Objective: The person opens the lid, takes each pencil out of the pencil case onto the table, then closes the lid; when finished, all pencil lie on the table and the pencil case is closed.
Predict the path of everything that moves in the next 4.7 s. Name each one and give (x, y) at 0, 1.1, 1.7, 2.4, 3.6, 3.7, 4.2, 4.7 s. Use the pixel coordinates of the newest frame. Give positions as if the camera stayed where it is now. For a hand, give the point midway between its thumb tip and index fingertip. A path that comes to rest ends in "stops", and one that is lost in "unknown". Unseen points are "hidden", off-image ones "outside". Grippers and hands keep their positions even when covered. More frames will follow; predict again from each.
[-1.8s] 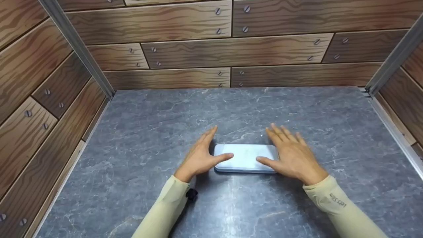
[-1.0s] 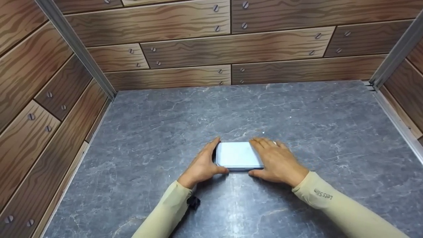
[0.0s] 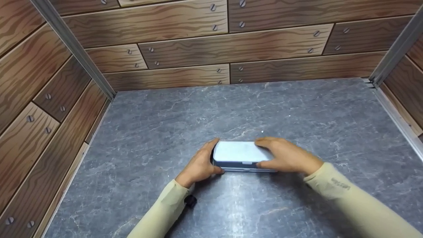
light blue pencil case lid: (243, 152) (247, 131) stops
red pencil: hidden (248, 150) (248, 150) (248, 150) (247, 148) (248, 147) (273, 134) (295, 138)
right hand: (260, 155) (278, 122) (276, 120) (263, 141) (267, 152) (269, 152) (288, 147) (305, 153)

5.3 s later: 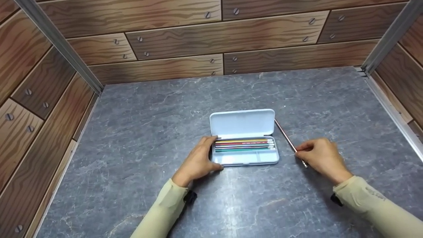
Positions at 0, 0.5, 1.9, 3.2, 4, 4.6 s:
right hand: (298, 155) (293, 160) (264, 143) stops

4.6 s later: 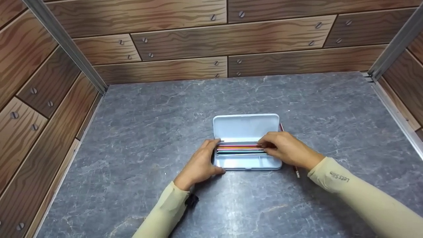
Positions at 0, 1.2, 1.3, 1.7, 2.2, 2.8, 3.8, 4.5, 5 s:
red pencil: (247, 146) (280, 123) (288, 123) (305, 132) (301, 146) (295, 148) stops
right hand: (266, 150) (297, 137) (302, 137) (318, 146) (312, 161) (303, 163) (278, 133) (263, 150) (262, 151)

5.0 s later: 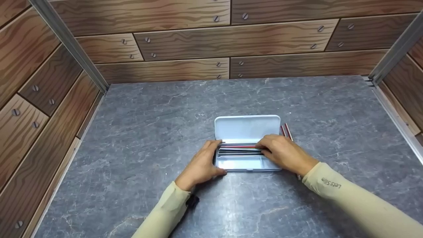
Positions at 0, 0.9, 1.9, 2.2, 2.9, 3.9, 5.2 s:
teal pencil: (249, 149) (249, 150) (273, 137) (293, 131) (303, 139) (300, 149) (301, 148)
right hand: (263, 152) (264, 153) (291, 146) (304, 142) (310, 151) (306, 160) (268, 148)

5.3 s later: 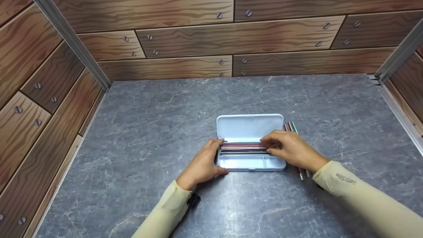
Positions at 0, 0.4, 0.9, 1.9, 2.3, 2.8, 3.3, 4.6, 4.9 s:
black pencil: (250, 151) (250, 151) (250, 150) (260, 136) (280, 128) (302, 127) (308, 139) (307, 144) (307, 144)
right hand: (269, 149) (266, 151) (265, 151) (275, 146) (292, 139) (309, 138) (314, 148) (311, 144) (300, 135)

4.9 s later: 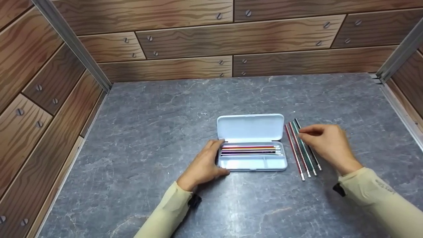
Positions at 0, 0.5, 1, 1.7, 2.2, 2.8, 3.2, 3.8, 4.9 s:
yellow pencil: (251, 149) (251, 149) (251, 149) (251, 150) (254, 145) (271, 132) (293, 125) (312, 134) (312, 143)
right hand: (301, 135) (273, 145) (266, 152) (266, 152) (272, 150) (288, 143) (304, 139) (318, 145) (318, 153)

